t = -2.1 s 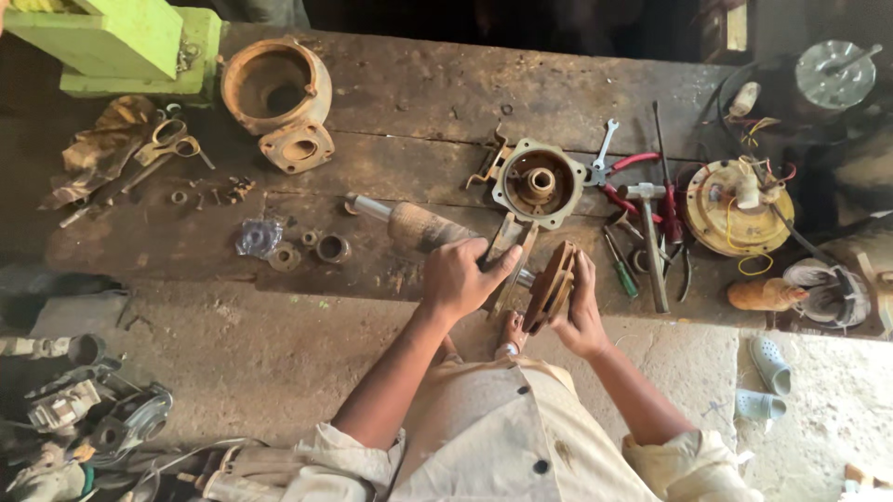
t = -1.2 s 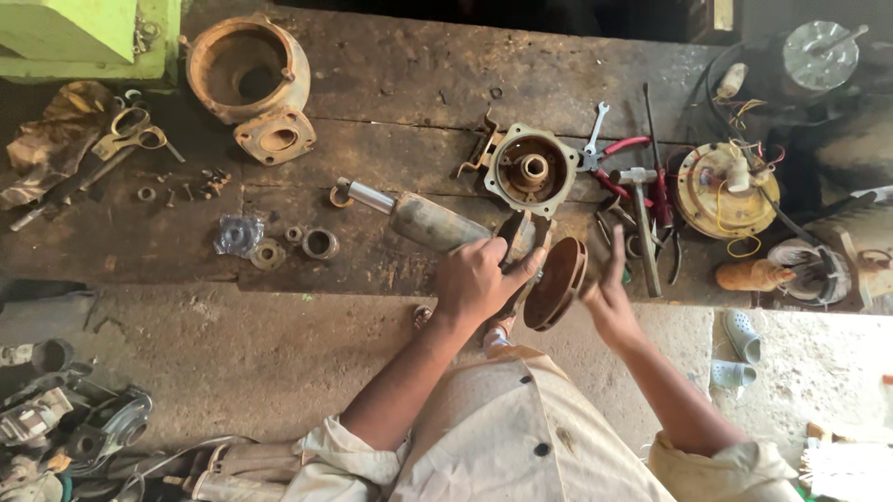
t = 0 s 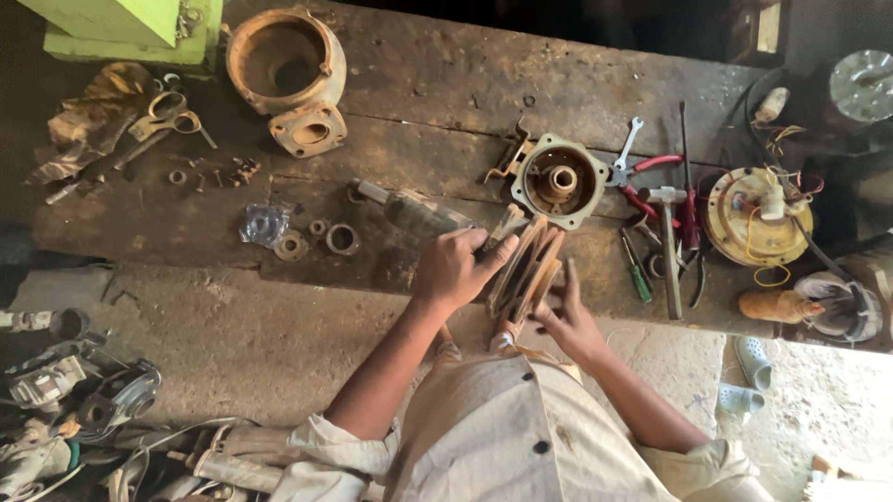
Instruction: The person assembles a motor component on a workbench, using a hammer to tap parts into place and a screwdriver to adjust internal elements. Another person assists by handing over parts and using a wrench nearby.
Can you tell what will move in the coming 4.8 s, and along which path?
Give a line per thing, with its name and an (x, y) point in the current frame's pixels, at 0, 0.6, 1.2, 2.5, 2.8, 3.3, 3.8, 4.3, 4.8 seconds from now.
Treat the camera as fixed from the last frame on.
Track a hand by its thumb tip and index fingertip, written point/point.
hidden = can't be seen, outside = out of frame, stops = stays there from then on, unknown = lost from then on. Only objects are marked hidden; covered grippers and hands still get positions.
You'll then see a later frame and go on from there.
small metal nut: (317, 227) (317, 227) (317, 227) hidden hidden (446, 324) (452, 321) (458, 319) (510, 330)
left hand: (512, 242)/(478, 253) (458, 274)/(460, 248) (343, 298)/(335, 281) (540, 343)/(531, 322) (543, 360)/(541, 335) (491, 359)/(488, 345) (499, 357)/(495, 343) (507, 357)/(504, 344) (535, 367)/(551, 351)
right hand: (536, 304)/(571, 258) (578, 337)/(598, 286) (584, 331)/(582, 298) (598, 379)/(603, 347) (585, 342)/(586, 327) (574, 313)/(586, 301) (561, 316)/(571, 294) (566, 316)/(569, 301) (657, 313)/(648, 311)

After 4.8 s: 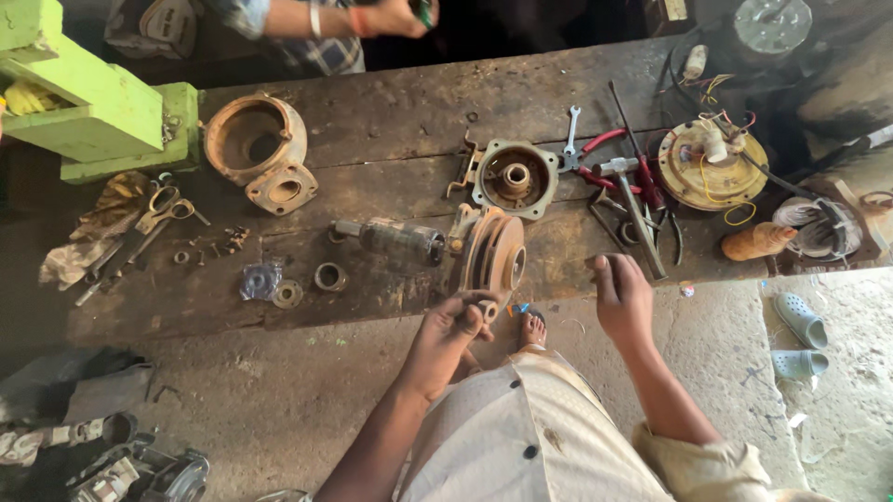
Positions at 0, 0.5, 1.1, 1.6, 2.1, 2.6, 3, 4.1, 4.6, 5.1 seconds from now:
small metal nut: (487, 311) (530, 311) (559, 281) hidden hidden hidden hidden hidden hidden hidden
left hand: (479, 313)/(499, 303) (508, 304)/(509, 287) (408, 244)/(407, 234) (435, 210)/(431, 208) (432, 209)/(427, 212) stops
right hand: (599, 257)/(594, 258) (534, 327)/(531, 298) (576, 285)/(565, 263) (522, 279)/(523, 258) (517, 265)/(522, 256) (514, 271)/(525, 264) (515, 276)/(521, 252) (514, 273)/(521, 259) (522, 260)/(525, 255) (521, 259)/(523, 277)

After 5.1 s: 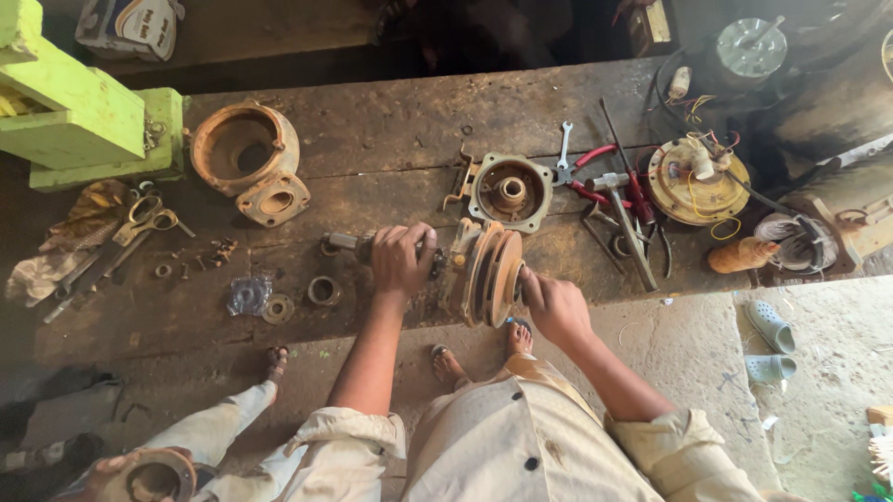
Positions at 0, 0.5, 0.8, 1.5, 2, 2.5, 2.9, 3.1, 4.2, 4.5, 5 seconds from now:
motor rotor shaft with rusty bracket: (405, 255) (404, 253) (406, 253) (406, 253) (402, 254) (404, 254) (400, 251) (401, 253) (417, 248) (419, 248) (424, 249)
grey motor end cover with foot: (509, 192) (509, 192) (509, 192) (509, 192) (509, 192) (509, 192) (509, 192) (509, 192) (509, 192) (510, 190) (493, 139)
left hand: (433, 231)/(428, 235) (433, 231)/(428, 236) (433, 231)/(428, 234) (435, 230)/(429, 236) (428, 237)/(429, 238) (435, 220)/(430, 208) (421, 223)/(414, 186) (427, 222)/(425, 192) (442, 223)/(439, 230) (443, 222)/(432, 228) (446, 236)/(446, 235)
right hand: (527, 278)/(527, 296) (521, 282)/(526, 282) (522, 280)/(527, 278) (524, 276)/(533, 275) (518, 297)/(519, 269) (519, 294)/(524, 272) (516, 288)/(520, 274) (516, 276)/(520, 274) (556, 245)/(561, 242) (540, 226)/(532, 206) (509, 175)/(508, 143)

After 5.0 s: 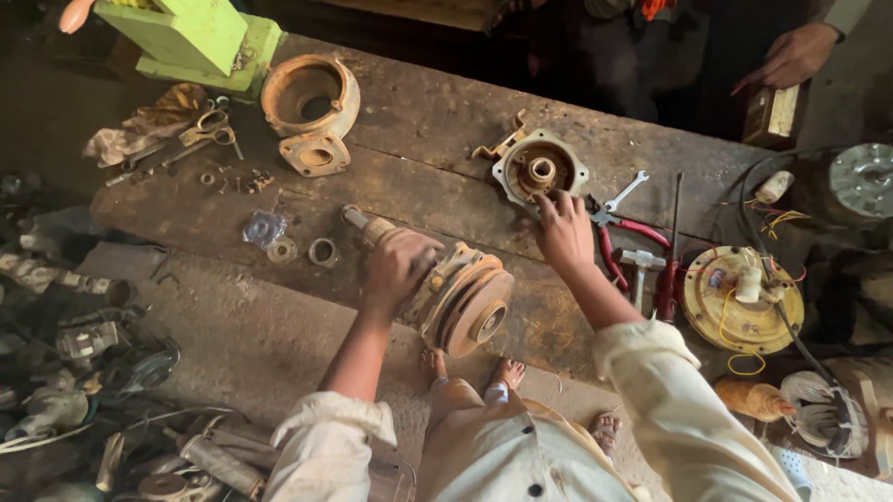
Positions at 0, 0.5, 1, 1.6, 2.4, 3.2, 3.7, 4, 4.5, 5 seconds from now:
motor rotor shaft with rusty bracket: (403, 254) (418, 248) (439, 253) (439, 264) (425, 254) (414, 256) (415, 256) (420, 255) stops
rusty round impeller: (480, 312) (495, 303) (531, 291) (534, 301) (521, 293) stops
left hand: (429, 251)/(432, 249) (446, 245)/(444, 240) (472, 247)/(470, 240) (471, 255)/(468, 246) (457, 258)/(455, 242) (451, 258)/(444, 243) (452, 260)/(445, 244) (457, 262)/(451, 243) stops
right hand: (521, 215)/(531, 183) (485, 351)/(529, 246) (527, 347)/(572, 278) (547, 326)/(554, 297) (534, 309)/(540, 293) (529, 310)/(538, 287) (528, 311)/(539, 292) (530, 311)/(543, 291) (533, 295)/(535, 287) (531, 298)/(538, 292)

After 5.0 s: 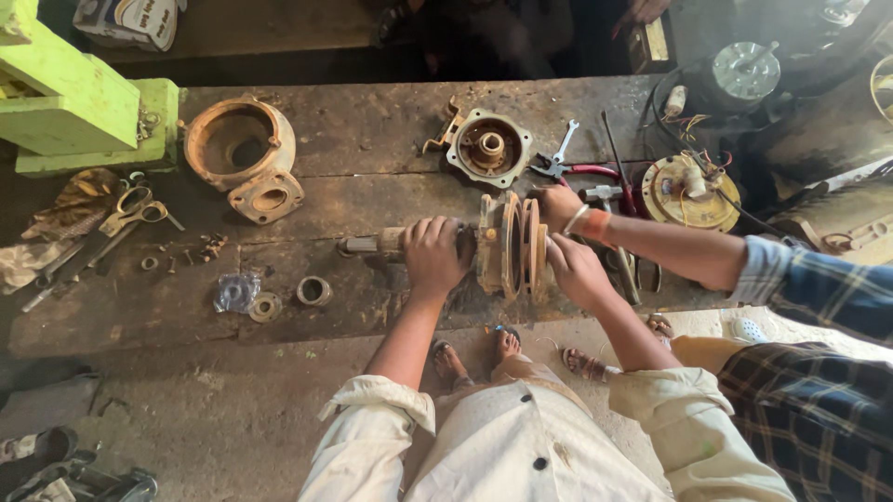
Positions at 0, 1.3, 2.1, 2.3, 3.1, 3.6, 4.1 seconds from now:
left hand: (468, 239)/(457, 223) (468, 241)/(457, 225) (469, 242)/(457, 223) (468, 240)/(457, 224) (467, 234)/(459, 219) (471, 235)/(467, 220) (474, 216)/(476, 214)
right hand: (545, 244)/(546, 240) (548, 238)/(550, 244) (548, 243)/(552, 245) (547, 240)/(552, 245) (548, 248)/(549, 239) (570, 262)/(576, 256) (568, 282)/(575, 273)

